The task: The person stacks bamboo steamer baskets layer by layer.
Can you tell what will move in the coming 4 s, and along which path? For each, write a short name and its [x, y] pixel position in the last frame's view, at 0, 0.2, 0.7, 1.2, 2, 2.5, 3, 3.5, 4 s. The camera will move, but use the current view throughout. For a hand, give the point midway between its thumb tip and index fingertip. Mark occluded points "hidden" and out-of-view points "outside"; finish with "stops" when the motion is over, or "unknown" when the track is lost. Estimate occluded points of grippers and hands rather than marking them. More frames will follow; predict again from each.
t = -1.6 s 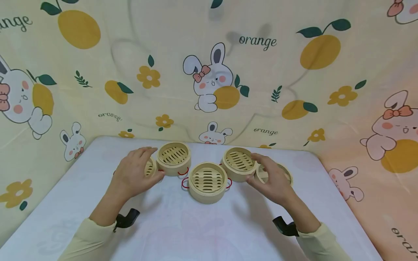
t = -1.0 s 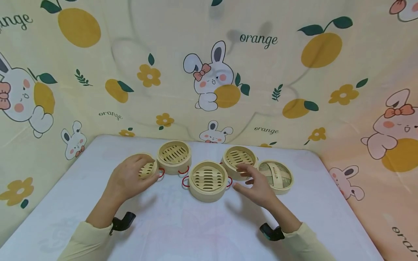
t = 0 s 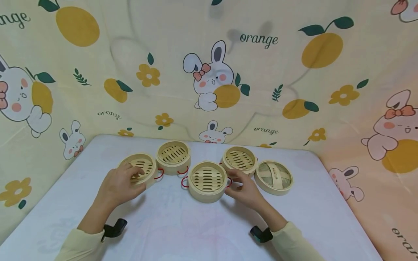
bamboo steamer basket with red handles: [138, 170] [138, 170] [138, 170] [137, 170] [134, 169] [132, 166] [142, 161] [163, 160] [178, 163]
left hand: [147, 179] [146, 181] [144, 181] [142, 182] [141, 179] [141, 175] [149, 172] [165, 173] [179, 177]

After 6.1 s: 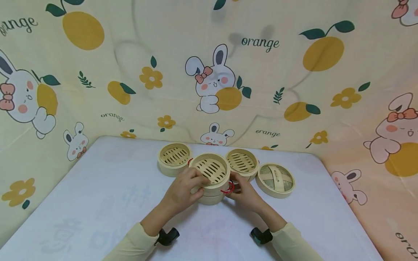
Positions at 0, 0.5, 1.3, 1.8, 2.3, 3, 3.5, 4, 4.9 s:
bamboo steamer basket with red handles: [175, 159] [175, 159] [175, 159] [175, 159] [173, 160] [174, 159] [174, 158] [173, 157] [164, 154]
left hand: [210, 185] [210, 185] [193, 172] [179, 165] [182, 167] [181, 167] [181, 167] [181, 167] [172, 162]
right hand: [228, 182] [228, 182] [235, 177] [230, 174] [227, 174] stops

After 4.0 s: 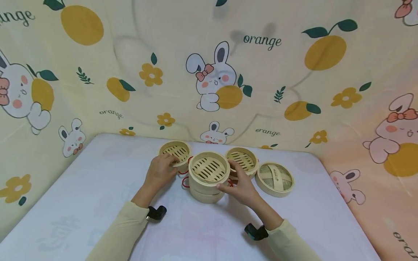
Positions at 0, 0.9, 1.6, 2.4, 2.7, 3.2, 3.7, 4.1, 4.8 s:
bamboo steamer basket with red handles: [175, 156] [166, 153] [164, 143] [173, 144] [182, 150] [192, 154] [200, 159] [203, 161] [204, 162]
left hand: [180, 165] [171, 160] [168, 155] [173, 159] [180, 164] [189, 168] [196, 172] [198, 173] [200, 174]

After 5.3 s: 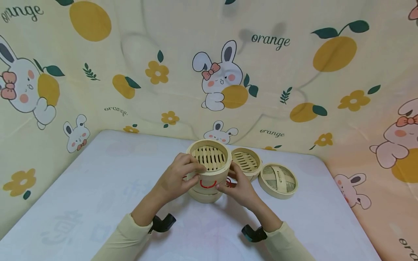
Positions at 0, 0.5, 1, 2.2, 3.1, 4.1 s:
bamboo steamer basket with red handles: [246, 162] [246, 162] [246, 162] [245, 162] [244, 160] [254, 143]
left hand: [205, 173] [206, 173] [199, 159] stops

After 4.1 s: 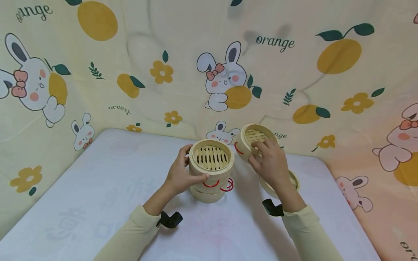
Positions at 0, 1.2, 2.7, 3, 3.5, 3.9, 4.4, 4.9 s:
bamboo steamer basket with red handles: [257, 144] [221, 143] [214, 150] stops
left hand: [205, 159] [205, 160] [205, 158] [205, 159] [203, 150] [207, 147] stops
right hand: [255, 150] [226, 155] [214, 160] [213, 159] [244, 156] [256, 167] [265, 179] [268, 185]

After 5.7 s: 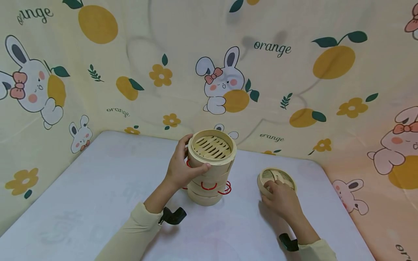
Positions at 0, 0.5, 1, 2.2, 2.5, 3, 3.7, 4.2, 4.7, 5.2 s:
woven bamboo steamer lid: [277, 184] [277, 184] [278, 184] [274, 170] [275, 163] [272, 151] [260, 139] [243, 139] [227, 140] [220, 145]
right hand: [268, 192] [270, 191] [271, 190] [274, 176] [275, 171] [271, 161] [259, 152] [244, 153] [230, 154] [223, 157]

